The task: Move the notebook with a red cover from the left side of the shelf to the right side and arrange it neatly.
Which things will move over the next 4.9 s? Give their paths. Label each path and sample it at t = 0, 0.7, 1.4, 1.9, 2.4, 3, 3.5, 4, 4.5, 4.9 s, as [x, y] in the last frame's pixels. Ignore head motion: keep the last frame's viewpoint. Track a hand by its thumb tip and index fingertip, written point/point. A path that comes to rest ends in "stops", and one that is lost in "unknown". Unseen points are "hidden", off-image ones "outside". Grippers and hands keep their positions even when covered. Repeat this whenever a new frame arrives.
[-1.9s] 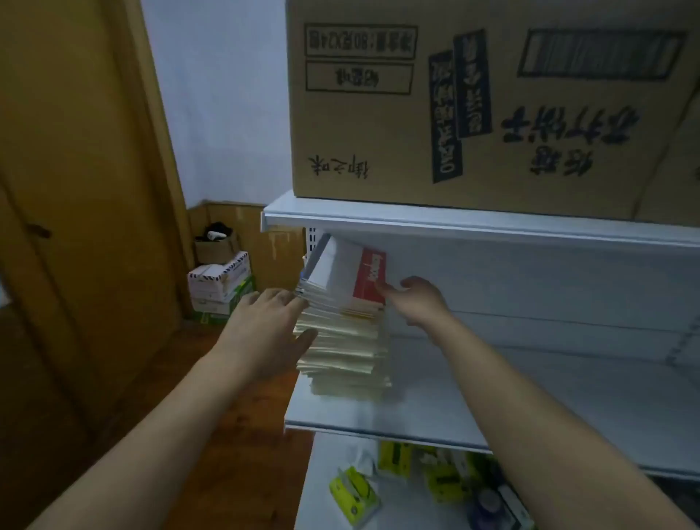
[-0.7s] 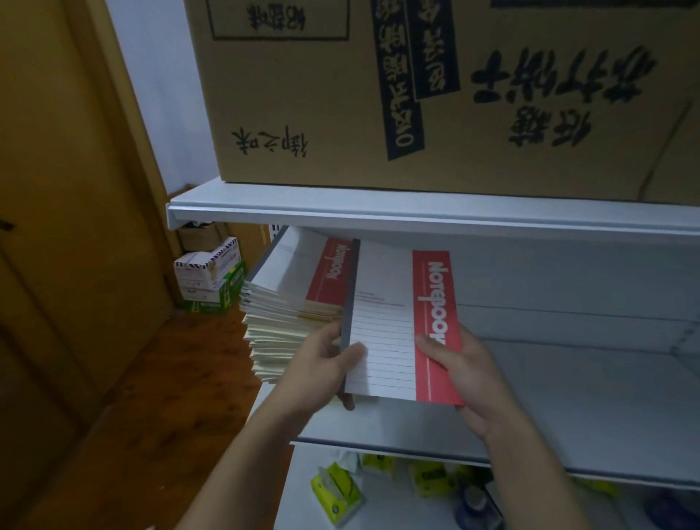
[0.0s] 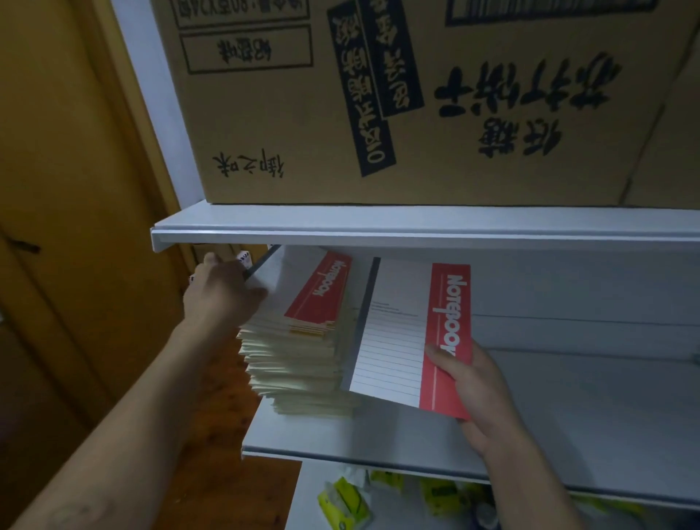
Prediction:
bunch of red-and-white notebooks: [411, 334] [392, 325] [406, 329] [409, 331] [429, 326] [411, 332] [416, 333] [408, 339] [417, 336] [414, 336]
left hand: [262, 286]/[243, 272] [325, 331]/[331, 324] [269, 277]/[252, 268] [299, 282]/[284, 286] [232, 262]/[227, 242] [282, 292]/[253, 284] [250, 281]/[243, 272] [281, 292]/[249, 284] [260, 273]/[254, 260] [283, 282]/[251, 279]
right hand: [424, 345]/[425, 328] [412, 337]/[410, 323] [422, 328]/[419, 319] [423, 334]/[417, 329] [449, 324]/[441, 322] [430, 331]/[420, 330] [438, 331]/[423, 330] [425, 340]/[414, 339] [441, 333]/[424, 331] [435, 333]/[422, 333]

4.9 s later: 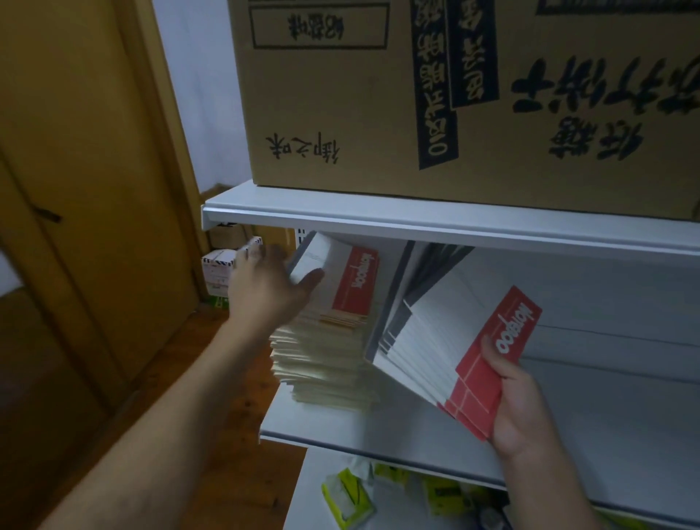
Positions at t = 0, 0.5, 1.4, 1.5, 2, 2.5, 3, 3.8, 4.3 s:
bunch of red-and-white notebooks: [452, 337] [454, 339] [486, 383] [485, 395] [476, 393] [570, 419] [674, 451] outside outside
left hand: [320, 271]/[286, 265] [268, 246]/[262, 226] [437, 400]/[431, 363] [439, 410]/[436, 377] [457, 418]/[448, 400] [560, 417]/[541, 402] [636, 451]/[645, 453] outside outside
right hand: [475, 336]/[460, 335] [478, 335]/[462, 334] [495, 407]/[501, 386] [495, 420]/[501, 399] [504, 427]/[510, 407] [615, 449]/[617, 429] outside outside outside

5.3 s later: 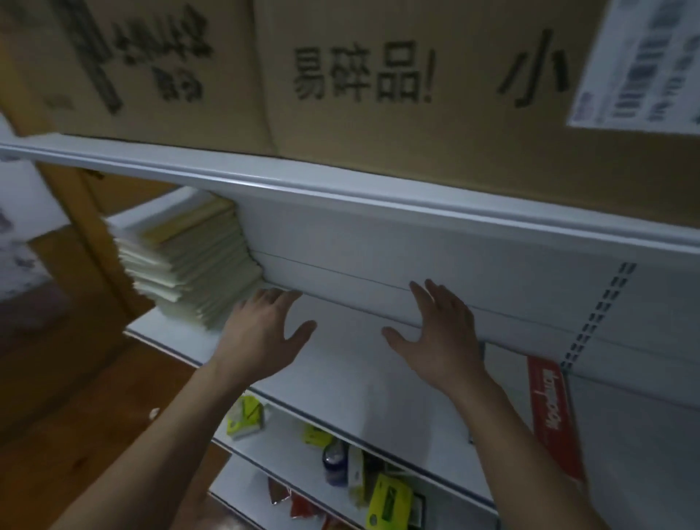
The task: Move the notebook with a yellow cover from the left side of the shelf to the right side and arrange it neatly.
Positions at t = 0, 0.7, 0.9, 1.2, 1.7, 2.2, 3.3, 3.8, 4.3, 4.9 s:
bunch of yellow-and-white notebooks: [173, 215] [173, 215] [173, 215] [173, 215] [199, 223] [197, 217] [171, 218] [199, 227] [169, 218] [196, 244]
left hand: [316, 320]/[298, 293] [49, 299]/[53, 266] [69, 274]/[72, 246] [105, 235]/[102, 207] [121, 207]/[128, 201] [133, 197]/[136, 189] [109, 184]/[113, 163] [140, 210]/[133, 221] [104, 176]/[115, 168] [168, 257]/[181, 237]
right hand: [382, 323]/[414, 275] [113, 302]/[161, 259] [118, 273]/[162, 246] [151, 222]/[185, 227] [180, 226]/[189, 230] [181, 218]/[193, 213] [178, 220]/[189, 208] [199, 223]/[202, 215] [189, 211]/[189, 205] [214, 258]/[215, 243]

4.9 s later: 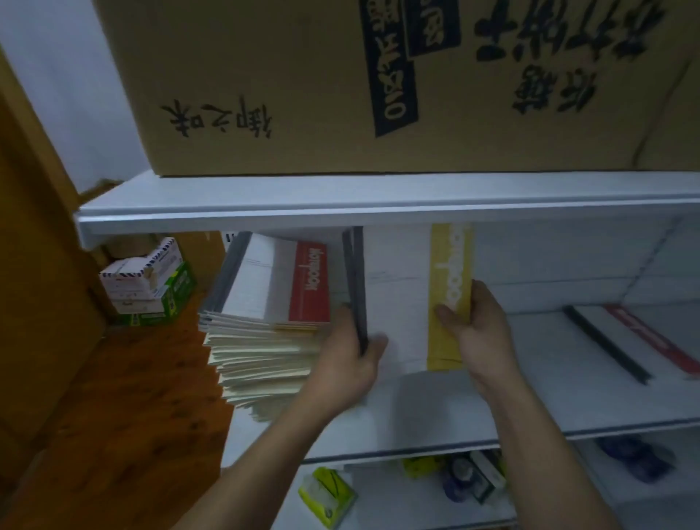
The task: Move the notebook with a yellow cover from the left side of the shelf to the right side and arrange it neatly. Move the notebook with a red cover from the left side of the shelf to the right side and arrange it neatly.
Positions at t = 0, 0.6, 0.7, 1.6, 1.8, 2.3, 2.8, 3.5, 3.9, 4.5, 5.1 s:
bunch of yellow-and-white notebooks: [408, 298] [448, 373] [446, 376] [451, 360] [471, 354] [563, 354] [547, 352] [546, 350] stops
left hand: [383, 328]/[367, 297] [419, 403]/[414, 386] [417, 406]/[413, 392] [432, 379]/[419, 364] [452, 372]/[447, 367] [561, 370]/[556, 359] [548, 364]/[538, 362] [545, 367]/[520, 357] [519, 356]/[482, 348] [369, 366]/[331, 343] [263, 330]/[246, 318]
right hand: [437, 309]/[444, 289] [484, 401]/[480, 379] [485, 408]/[479, 386] [489, 397]/[487, 381] [510, 386]/[507, 369] [619, 374]/[608, 362] [604, 360]/[596, 348] [599, 363]/[596, 348] [542, 340]/[538, 309] [426, 347]/[428, 300] [308, 268]/[331, 270]

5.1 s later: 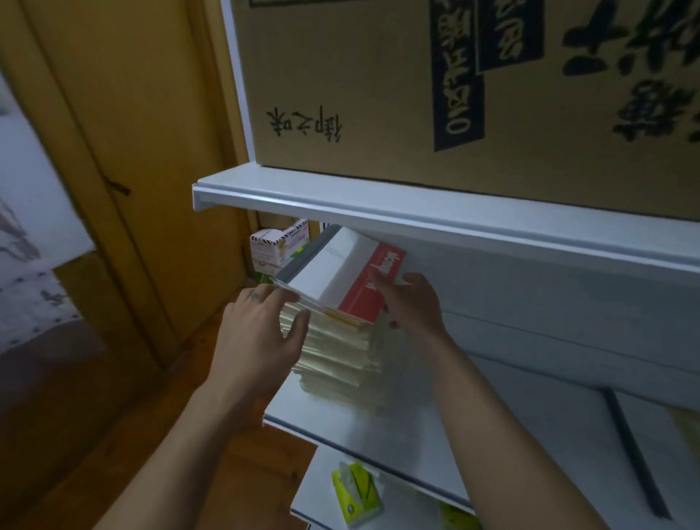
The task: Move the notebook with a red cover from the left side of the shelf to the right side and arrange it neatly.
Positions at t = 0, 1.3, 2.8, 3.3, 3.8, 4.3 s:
bunch of red-and-white notebooks: [341, 273] [406, 302] [416, 307] [414, 315] [510, 385] [496, 426]
left hand: [307, 308]/[300, 294] [298, 241]/[296, 236] [314, 262]/[314, 246] [360, 278]/[362, 284] [444, 393]/[449, 370] [451, 439]/[455, 431]
right hand: [366, 267]/[397, 276] [416, 309]/[413, 289] [437, 300]/[439, 287] [430, 307]/[430, 291] [508, 404]/[530, 372] [517, 478]/[527, 453]

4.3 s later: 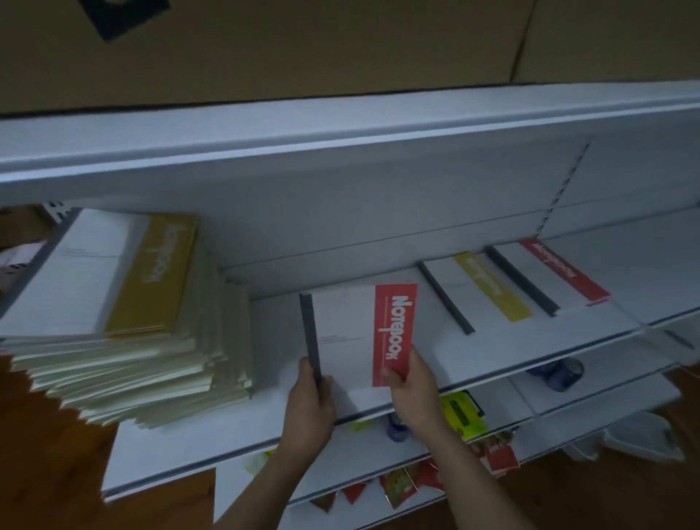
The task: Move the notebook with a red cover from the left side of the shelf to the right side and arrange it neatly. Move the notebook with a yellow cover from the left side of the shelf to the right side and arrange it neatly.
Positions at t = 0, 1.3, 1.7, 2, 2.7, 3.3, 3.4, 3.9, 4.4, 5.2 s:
bunch of red-and-white notebooks: [359, 337] [493, 298] [531, 280] [521, 279] [519, 285] [527, 274] stops
yellow-and-white notebook: [104, 273] [104, 273] [104, 273] [104, 273] [104, 273] [104, 273] [104, 273] [104, 273] [104, 273] [204, 267]
left hand: [326, 375]/[326, 366] [476, 304]/[473, 299] [545, 284]/[543, 280] [540, 283]/[536, 287] [533, 283]/[528, 288] [489, 290]/[447, 284] [467, 303]/[422, 298] [263, 420]/[208, 392] [127, 345]/[72, 314] [70, 282]/[35, 273]
right hand: [385, 371]/[385, 346] [543, 295]/[541, 283] [596, 272]/[587, 259] [583, 271]/[572, 257] [574, 279]/[563, 268] [521, 266]/[516, 232] [504, 274]/[498, 236] [341, 356]/[335, 292] [205, 295]/[220, 267] [205, 280]/[218, 265]

